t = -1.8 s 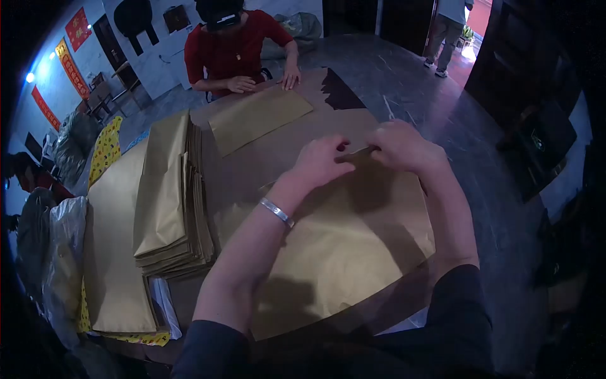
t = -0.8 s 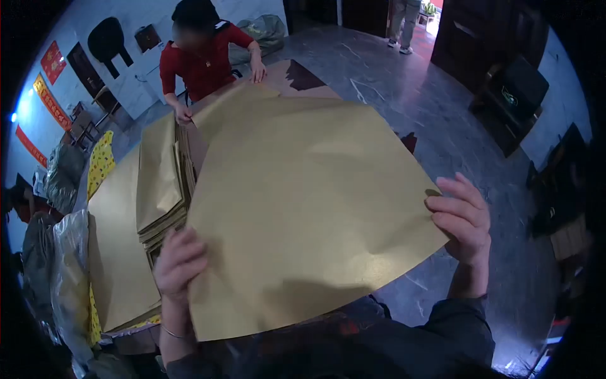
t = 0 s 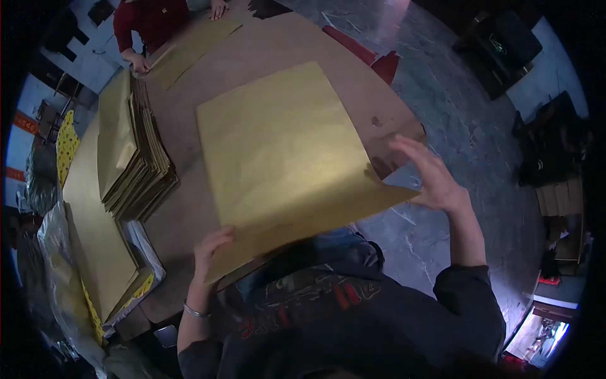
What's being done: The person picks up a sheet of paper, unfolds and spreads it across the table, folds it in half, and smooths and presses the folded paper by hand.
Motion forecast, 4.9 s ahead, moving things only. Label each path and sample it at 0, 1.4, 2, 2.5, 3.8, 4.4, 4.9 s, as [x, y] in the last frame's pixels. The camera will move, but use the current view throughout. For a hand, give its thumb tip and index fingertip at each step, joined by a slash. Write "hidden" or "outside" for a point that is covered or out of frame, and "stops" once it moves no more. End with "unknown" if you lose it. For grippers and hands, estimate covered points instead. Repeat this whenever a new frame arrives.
gold sheet of paper: [289, 175] [261, 147] [257, 145] [255, 145] [263, 144] [255, 148] [254, 150]
left hand: [231, 248]/[232, 240] [203, 195]/[189, 179] [199, 184]/[194, 174] [210, 163]/[201, 151] [219, 132]/[212, 123] [246, 159]/[239, 137] [229, 156]/[220, 135]
right hand: [395, 197]/[394, 152] [339, 132]/[348, 139] [334, 123]/[348, 133] [336, 123]/[349, 133] [332, 119]/[343, 120] [257, 131]/[258, 109] [242, 146]/[237, 124]

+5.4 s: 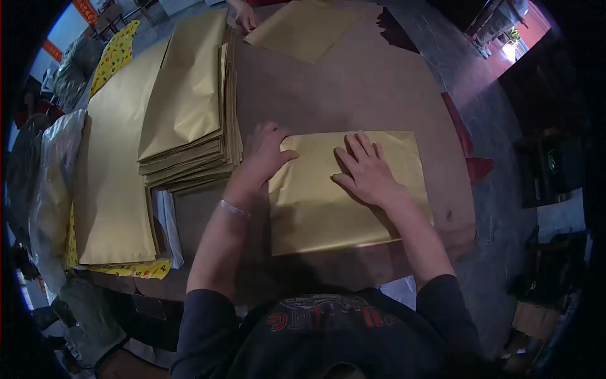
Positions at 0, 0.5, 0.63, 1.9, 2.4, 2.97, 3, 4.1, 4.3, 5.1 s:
gold sheet of paper: [348, 191] [349, 191] [346, 191] [344, 192] [342, 197] [343, 203] [343, 202] [346, 198] [348, 195] [355, 197]
left hand: [294, 155]/[287, 136] [301, 155]/[297, 137] [327, 202]/[328, 171] [257, 240]/[258, 227] [259, 249]/[263, 238] [260, 256]/[262, 247] [259, 254]/[263, 245] [297, 227]/[296, 207] [306, 227]/[302, 196] [290, 183]/[285, 157]

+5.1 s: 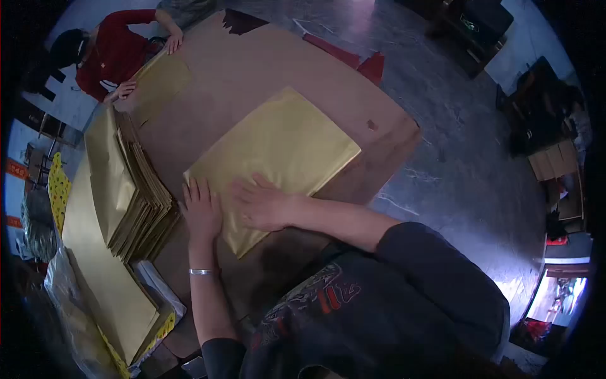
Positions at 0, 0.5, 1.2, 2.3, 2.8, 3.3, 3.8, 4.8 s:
gold sheet of paper: [270, 169] [269, 170] [266, 170] [265, 168] [261, 173] [268, 166] [270, 167] [250, 168]
left hand: [215, 194]/[201, 178] [217, 193]/[204, 177] [257, 227]/[245, 206] [252, 209]/[242, 192] [220, 186]/[203, 166] [199, 166]/[190, 165] [199, 171]/[191, 170] [236, 249]/[232, 237]

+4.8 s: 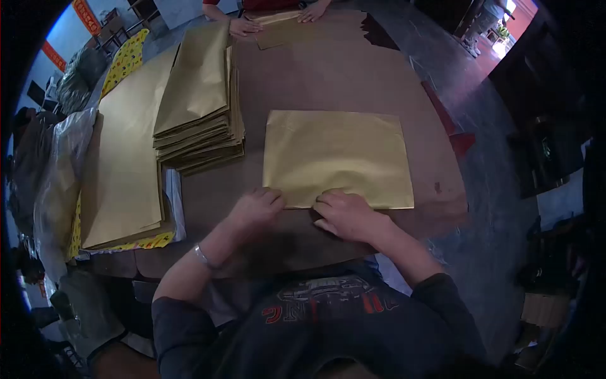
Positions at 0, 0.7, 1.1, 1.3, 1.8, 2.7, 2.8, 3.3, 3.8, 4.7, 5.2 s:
gold sheet of paper: [336, 159] [361, 151] [373, 70] [358, 27] [361, 172] [341, 217] [340, 215] [352, 196] [348, 194] [347, 198] [349, 194]
left hand: [277, 216]/[281, 203] [282, 142]/[282, 131] [261, 21]/[273, 15] outside [293, 251]/[287, 244] [288, 287]/[284, 283] [290, 288]/[283, 283] [301, 262]/[300, 260] [299, 252]/[314, 236] [302, 243]/[318, 222] [302, 239]/[321, 225]
right hand: [321, 222]/[322, 207] [424, 114]/[426, 116] [449, 35]/[442, 29] outside [430, 221]/[431, 217] [394, 248]/[392, 208] [402, 241]/[400, 204] [389, 164]/[399, 143] [365, 161]/[372, 134] [296, 198]/[289, 174] [368, 189]/[358, 169]

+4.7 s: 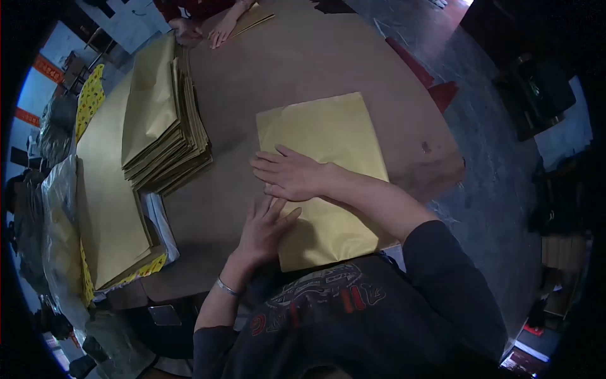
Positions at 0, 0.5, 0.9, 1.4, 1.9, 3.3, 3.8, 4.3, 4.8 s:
gold sheet of paper: [324, 180] [326, 175] [326, 177] [322, 178] [323, 177] [327, 188] [328, 203] [326, 198] [324, 200]
left hand: [288, 237]/[299, 212] [287, 233]/[303, 215] [287, 235]/[301, 216] [284, 249]/[298, 235] [286, 252]/[297, 235] [274, 250]/[283, 239] [283, 273]/[291, 260] [277, 261]/[284, 252] [279, 267]/[283, 256]
right hand: [270, 193]/[258, 170] [345, 166]/[330, 146] [332, 91]/[325, 72] [252, 167]/[245, 138] [329, 217]/[309, 192] [386, 199]/[389, 159] [384, 206]/[379, 195] [389, 203]/[385, 192] [388, 218]/[378, 204]

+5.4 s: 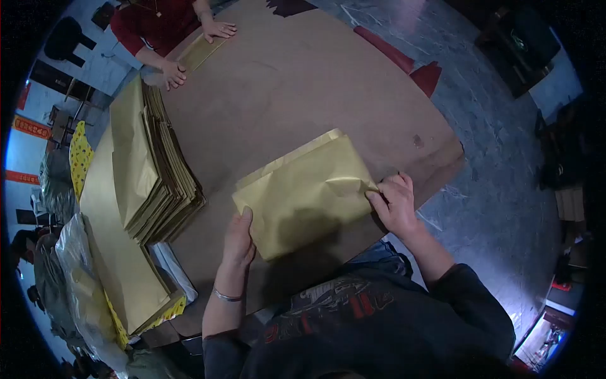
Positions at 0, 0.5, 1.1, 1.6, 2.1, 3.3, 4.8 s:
left hand: [250, 212]/[256, 205] [253, 215]/[243, 193] [250, 213]/[248, 197] [293, 200]/[292, 182] [321, 200]/[316, 175] [296, 230]/[284, 199] [306, 233]/[290, 206]
right hand: [370, 197]/[374, 191] [363, 182]/[368, 172] [362, 178]/[366, 172] [363, 179]/[368, 173] [340, 178]/[341, 155] [303, 195]/[309, 160] [320, 201]/[315, 169]

